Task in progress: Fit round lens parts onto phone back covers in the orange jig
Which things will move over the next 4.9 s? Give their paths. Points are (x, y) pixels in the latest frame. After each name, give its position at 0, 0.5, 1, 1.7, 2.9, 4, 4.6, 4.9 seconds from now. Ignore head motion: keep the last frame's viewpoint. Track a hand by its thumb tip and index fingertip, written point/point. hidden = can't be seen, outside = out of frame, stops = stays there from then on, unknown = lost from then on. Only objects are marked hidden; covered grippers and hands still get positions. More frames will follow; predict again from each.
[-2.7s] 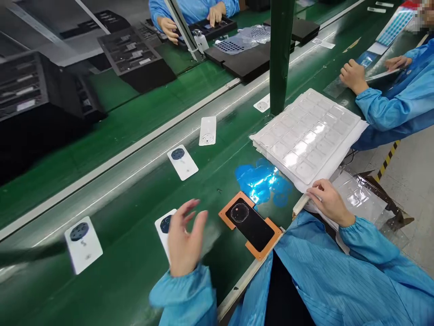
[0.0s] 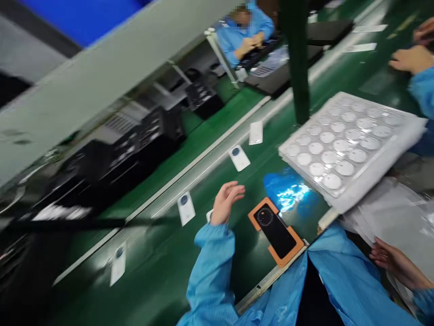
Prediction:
white phone back cover: (239, 158) (236, 148) (236, 146) (244, 142) (237, 215) (239, 214) (244, 217) (239, 209)
round lens part: (304, 158) (304, 158) (303, 158) (268, 202) hidden (259, 217) stops
left hand: (239, 185)/(238, 184) (250, 155)/(234, 147) (253, 153)/(236, 144) (246, 152)/(238, 146) (241, 218)/(254, 207) (246, 220)/(243, 203) (247, 221)/(251, 204) (234, 215)/(243, 204)
right hand: (373, 235)/(371, 251) (314, 191)/(321, 194) (302, 163)/(305, 152) (273, 200)/(269, 199) (248, 203)/(245, 205) (250, 202)/(247, 205) (254, 203)/(256, 207) (261, 193)/(261, 195)

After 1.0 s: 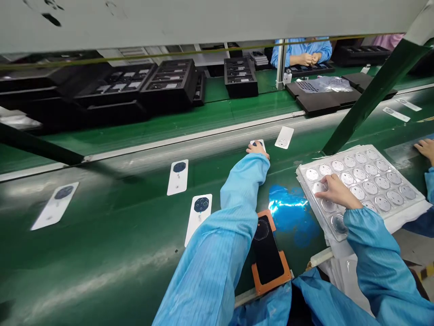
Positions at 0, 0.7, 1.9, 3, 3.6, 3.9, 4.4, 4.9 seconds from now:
white phone back cover: (258, 146) (267, 146) (250, 225) (256, 226) (256, 230) (249, 216) (235, 218) (249, 217)
round lens part: (319, 189) (278, 220) hidden (259, 232) stops
black camera disc with holes: hidden hidden hidden hidden hidden (260, 212) (275, 205) (264, 217)
left hand: (269, 160)/(256, 143) (265, 156)/(258, 146) (253, 230)/(265, 220) (260, 236)/(262, 214) (259, 236)/(264, 216) (242, 221)/(250, 211) (230, 219)/(232, 207) (245, 219)/(248, 209)
right hand: (316, 194)/(322, 185) (284, 221)/(279, 218) (265, 216)/(261, 216) (267, 216)/(264, 218) (269, 217)/(270, 223) (275, 208)/(274, 210) (288, 205)/(288, 207) (281, 211)/(285, 214)

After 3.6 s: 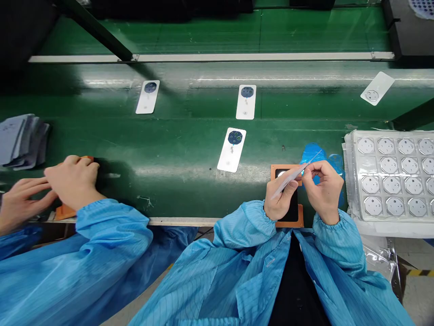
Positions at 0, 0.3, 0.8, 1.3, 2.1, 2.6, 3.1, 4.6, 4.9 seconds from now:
white phone back cover: (293, 177) (285, 162) (271, 158) (285, 164) (258, 160) (135, 159) (115, 176) stops
white phone back cover: (246, 101) (246, 101) (246, 101) (246, 101) (246, 101) (246, 101) (246, 101) (327, 86) (328, 147)
black camera disc with holes: hidden (305, 160) (319, 161) (307, 167) (278, 158) (155, 141) (127, 155) stops
left hand: (293, 183)/(301, 169) (278, 164)/(283, 159) (265, 158)/(266, 149) (279, 164)/(281, 157) (258, 163)/(259, 158) (145, 150)/(153, 147) (141, 142)/(152, 140) (327, 64)/(318, 72) (321, 147)/(321, 143)
right hand: (307, 171)/(306, 177) (312, 166)/(310, 168) (327, 168)/(327, 170) (320, 171)/(321, 175) (317, 170)/(318, 167) unknown

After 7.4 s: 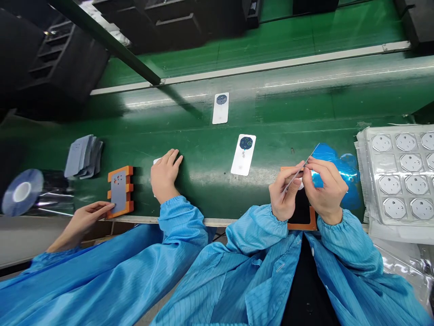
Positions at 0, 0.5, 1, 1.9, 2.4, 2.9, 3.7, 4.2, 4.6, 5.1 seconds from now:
white phone back cover: (298, 172) (268, 161) (299, 196) (297, 198) (296, 197) (327, 188) (330, 172) (338, 98) stops
white phone back cover: (220, 108) (220, 108) (220, 108) (220, 108) (220, 108) (220, 108) (220, 108) (251, 104) (252, 111) (254, 121)
round lens part: (298, 184) (298, 184) hidden hidden hidden (306, 189) (303, 176) (326, 103) stops
round lens part: hidden (386, 164) (386, 164) (386, 164) (386, 164) (386, 164) (386, 164) (386, 164) (383, 160) (345, 162)
left hand: (297, 181)/(301, 168) (263, 160)/(263, 154) (294, 203)/(305, 194) (291, 196)/(298, 186) (286, 204)/(296, 192) (303, 190)/(299, 184) (304, 176)/(301, 177) (271, 114)/(255, 103) unknown
right hand: (309, 170)/(305, 169) (339, 167)/(341, 170) (322, 200)/(308, 187) (309, 195)/(297, 181) (313, 206)/(298, 190) (333, 187)/(333, 183) (304, 179)/(311, 172) (298, 139)/(301, 141) (376, 146)/(384, 143) (343, 164)/(342, 151)

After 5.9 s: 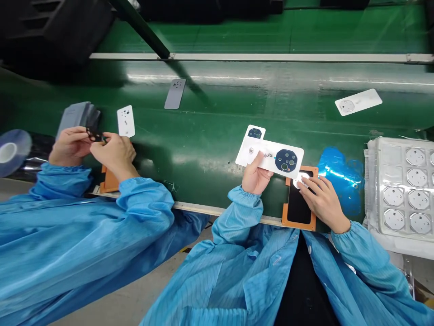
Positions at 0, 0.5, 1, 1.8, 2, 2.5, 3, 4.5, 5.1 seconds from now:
white phone back cover: (273, 157) (304, 170) (312, 177) (318, 172) (317, 173) (325, 175) (327, 177) (286, 162) (307, 196)
left hand: (262, 149)/(265, 142) (296, 171)/(302, 166) (305, 177)/(308, 171) (308, 178)/(313, 167) (308, 178)/(314, 166) (313, 184)/(318, 167) (317, 187)/(321, 166) (278, 167)/(282, 154) (294, 201)/(308, 191)
right hand: (303, 193)/(295, 186) (312, 176)/(310, 169) (307, 177)/(301, 173) (324, 171)/(321, 170) (325, 171)/(320, 170) (325, 171)/(321, 171) (326, 171)/(320, 171) (356, 177)/(357, 186) (317, 202)/(307, 189)

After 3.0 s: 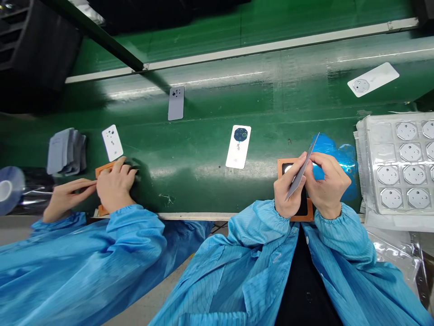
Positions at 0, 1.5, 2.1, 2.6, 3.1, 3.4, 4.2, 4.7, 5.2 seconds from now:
white phone back cover: (302, 168) (268, 158) (296, 190) (295, 190) (295, 190) (295, 189) (301, 197) (271, 190) (258, 226)
left hand: (303, 179)/(306, 156) (263, 164)/(267, 150) (288, 195)/(300, 183) (284, 187)/(291, 179) (285, 196)/(290, 184) (284, 196)/(290, 184) (290, 189)/(295, 182) (307, 198)/(306, 190) (309, 213)/(306, 191)
right hand: (312, 161)/(305, 161) (349, 161)/(351, 170) (311, 193)/(298, 181) (305, 186)/(294, 173) (306, 196)/(296, 178) (306, 194)/(295, 178) (307, 200)/(294, 192) (303, 200)/(304, 201) (306, 217)/(308, 223)

